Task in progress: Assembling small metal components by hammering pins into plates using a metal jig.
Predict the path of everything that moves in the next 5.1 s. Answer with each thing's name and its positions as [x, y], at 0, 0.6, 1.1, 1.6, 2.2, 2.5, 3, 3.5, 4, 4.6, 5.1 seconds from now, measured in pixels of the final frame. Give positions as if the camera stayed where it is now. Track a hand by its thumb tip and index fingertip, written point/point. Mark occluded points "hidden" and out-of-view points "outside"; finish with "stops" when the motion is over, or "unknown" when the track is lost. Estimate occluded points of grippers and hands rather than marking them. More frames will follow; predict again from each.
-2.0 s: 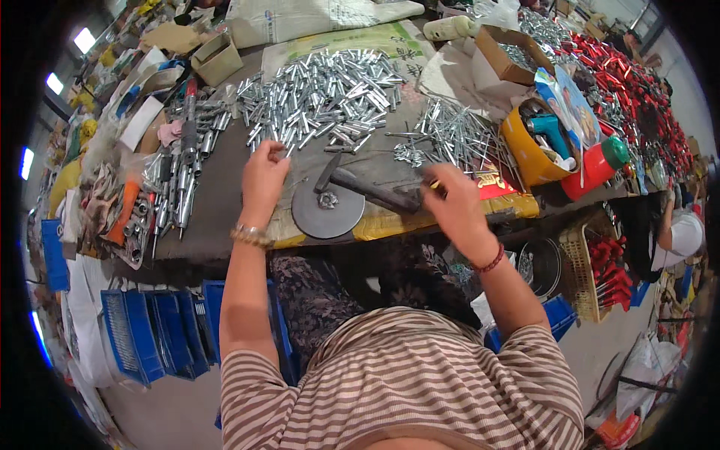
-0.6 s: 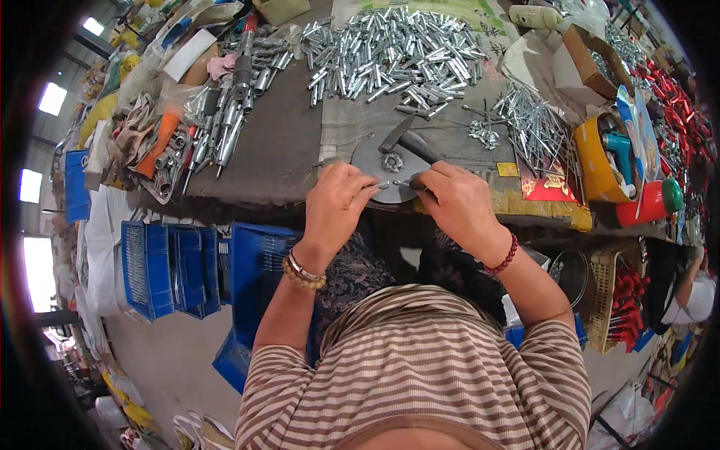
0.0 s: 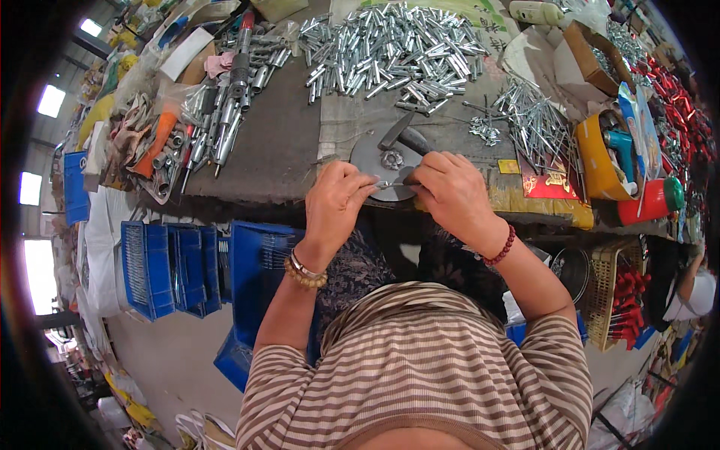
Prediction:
black-handled hammer: [421, 145] [421, 145] [421, 145] [421, 145] [421, 145] [416, 145] [426, 192] [413, 161] [412, 167] stops
short chrome socket: [379, 184] [377, 185] [380, 186] [379, 182] [367, 184] [379, 184] [378, 182] [380, 186] [374, 183] [309, 199] [278, 277]
thin steel rod: [403, 184] [410, 184] [414, 184] [398, 182] [404, 182] [407, 183] [411, 183] [407, 191] [395, 211] [336, 235] [294, 283]
left hand: [370, 189]/[370, 179] [372, 190]/[372, 180] [372, 188]/[375, 178] [371, 189]/[371, 182] [366, 190]/[368, 182] [370, 188]/[373, 179] [370, 187]/[373, 177] [371, 191]/[372, 181] [365, 199]/[360, 176] [315, 218]/[296, 200] [282, 277]/[275, 274]
right hand: [418, 189]/[417, 182] [481, 144]/[484, 136] [465, 136]/[468, 128] [393, 179]/[376, 141] [387, 188]/[369, 165] [425, 172]/[419, 147] [447, 208]/[434, 189] [432, 186]/[425, 170] [407, 231]/[410, 219] [418, 206]/[415, 187] [430, 190]/[424, 179]

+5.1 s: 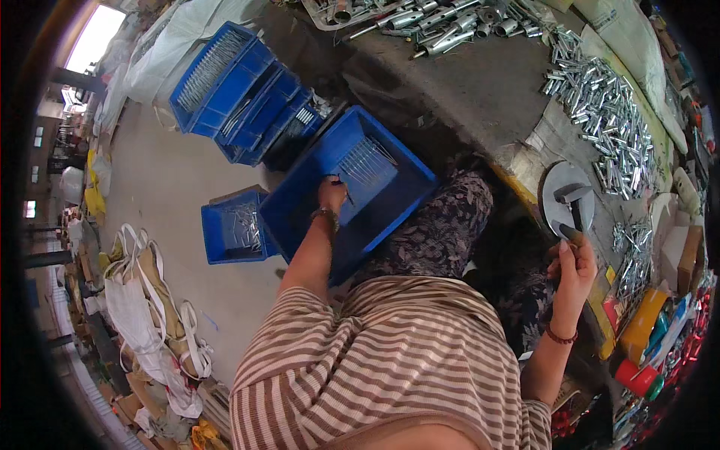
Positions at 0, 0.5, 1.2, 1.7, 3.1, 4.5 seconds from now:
bunch of chrome sockets: [610, 92] [610, 92] [610, 92] [600, 84] [534, 123] [548, 116]
left hand: [344, 183]/[339, 176] [335, 167]/[337, 170] [570, 88]/[567, 67] [597, 66]/[595, 58] [544, 96]/[535, 92] [544, 170]/[556, 159]
right hand: [564, 242]/[564, 230] [552, 242]/[550, 234] [595, 212]/[601, 196] [617, 86]/[622, 86] [550, 113]/[554, 97] [572, 246]/[582, 235]

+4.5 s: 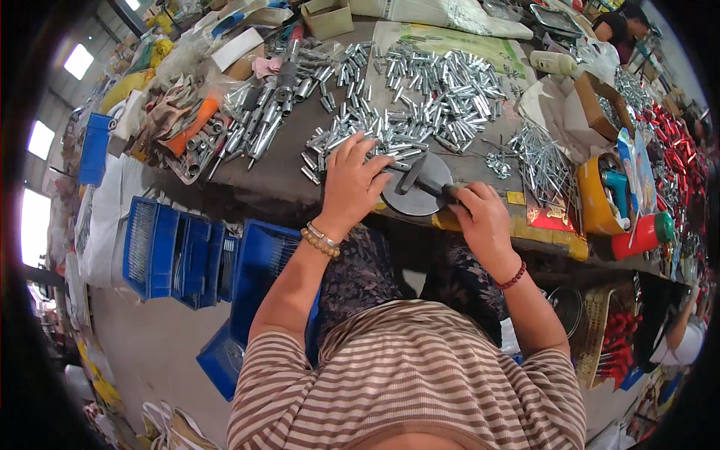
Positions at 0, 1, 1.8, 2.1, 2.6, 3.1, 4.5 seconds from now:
short chrome socket: hidden [393, 165] [401, 199] stops
left hand: [385, 176]/[388, 160] [385, 171]/[384, 162] [391, 202]/[392, 196] [394, 204]/[394, 196] stops
right hand: [457, 208]/[457, 193] [490, 202]/[493, 189] [443, 207]/[440, 196] [439, 211]/[441, 207] [437, 208]/[440, 202] [447, 204]/[449, 198] [486, 180]/[494, 173]

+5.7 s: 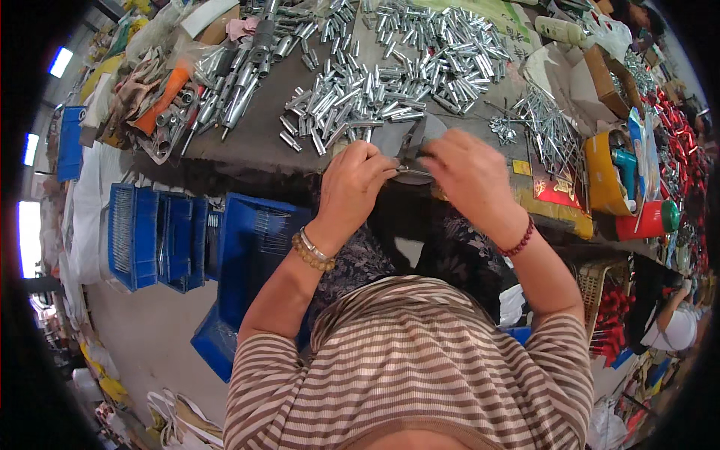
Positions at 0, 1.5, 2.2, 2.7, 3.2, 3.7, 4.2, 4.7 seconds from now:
black-handled hammer: [428, 148] [447, 163] [446, 145] [446, 145] [446, 145] [454, 156] [445, 165] [459, 153]
thin steel rod: [420, 173] [425, 168] [424, 172] [422, 169] [423, 168] [428, 165] [421, 165] [422, 158]
left hand: [385, 173]/[388, 164] [385, 170]/[388, 162] [386, 174]/[402, 157] [385, 172]/[402, 157] [383, 172]/[400, 158] [386, 172]/[393, 160] [386, 171]/[385, 162] [384, 171]/[388, 161]
right hand: [431, 167]/[431, 155] [465, 186]/[455, 160] [448, 178]/[452, 169] [445, 174]/[447, 166] [449, 172]/[451, 158] [473, 176]/[473, 158] [466, 189]/[451, 172] [467, 176]/[466, 154]

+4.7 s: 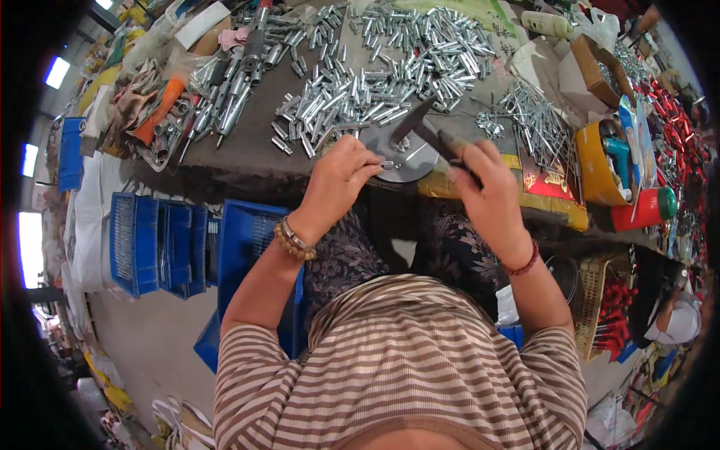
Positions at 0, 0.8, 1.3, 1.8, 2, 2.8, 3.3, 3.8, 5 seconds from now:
black-handled hammer: [441, 146] [488, 156] stops
short chrome socket: [385, 164] [385, 177] [381, 158] [371, 149] [371, 182] [388, 176] [390, 190] [389, 191] [385, 184]
thin steel rod: [409, 155] [412, 188] [438, 203] [402, 201] [386, 200] [405, 184] [407, 203] [444, 171] [423, 176]
left hand: [373, 170]/[376, 161] [380, 178]/[382, 172] [377, 164]/[380, 157] [370, 155]/[371, 149] [375, 156]/[380, 153] [376, 175]/[389, 169] [380, 195]/[385, 187] [378, 195]/[383, 186] [374, 189]/[379, 179]
right hand: [453, 171]/[451, 149] [423, 184]/[432, 168] [455, 193]/[442, 180] [426, 190]/[427, 180] [396, 211]/[392, 194] [417, 197]/[414, 187] [416, 215]/[417, 206] [460, 163]/[456, 159] [438, 173]/[434, 164]

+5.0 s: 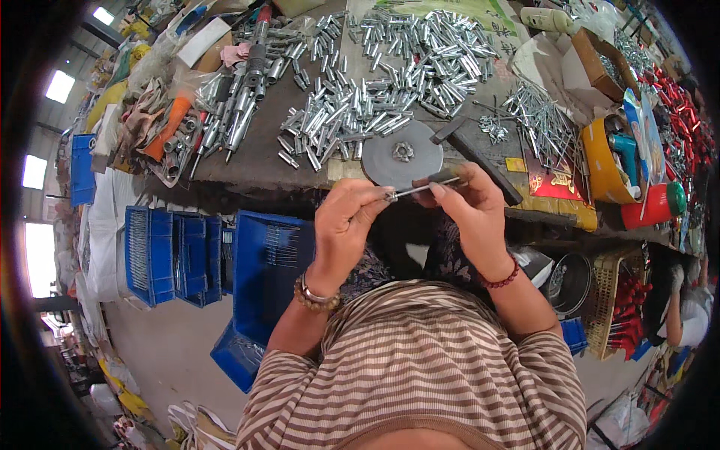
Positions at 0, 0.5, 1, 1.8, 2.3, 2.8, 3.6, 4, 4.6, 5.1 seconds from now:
black-handled hammer: [475, 157] [475, 157] [463, 146] [431, 165] [437, 152] [447, 152] stops
short chrome socket: [389, 196] [385, 171] [386, 173] [389, 174] [389, 178] [389, 177] [277, 268] [281, 264] hidden hidden
thin steel rod: [425, 187] [413, 169] [417, 170] [421, 178] [420, 178] [404, 210] hidden hidden hidden hidden
left hand: [379, 201]/[383, 191] [379, 175]/[381, 168] [377, 177]/[374, 171] [380, 178]/[379, 171] [379, 181]/[378, 174] [376, 193]/[369, 167] [287, 267]/[275, 265] [285, 260]/[276, 262] [274, 177]/[255, 168] [296, 165]/[288, 146]
right hand: [440, 184]/[436, 174] [431, 171]/[432, 162] [482, 167]/[481, 146] [451, 187]/[440, 173] [444, 180]/[442, 164] [411, 232]/[413, 218] [456, 172]/[453, 153] [462, 173]/[457, 156] [433, 189]/[430, 178] [511, 156]/[516, 144]

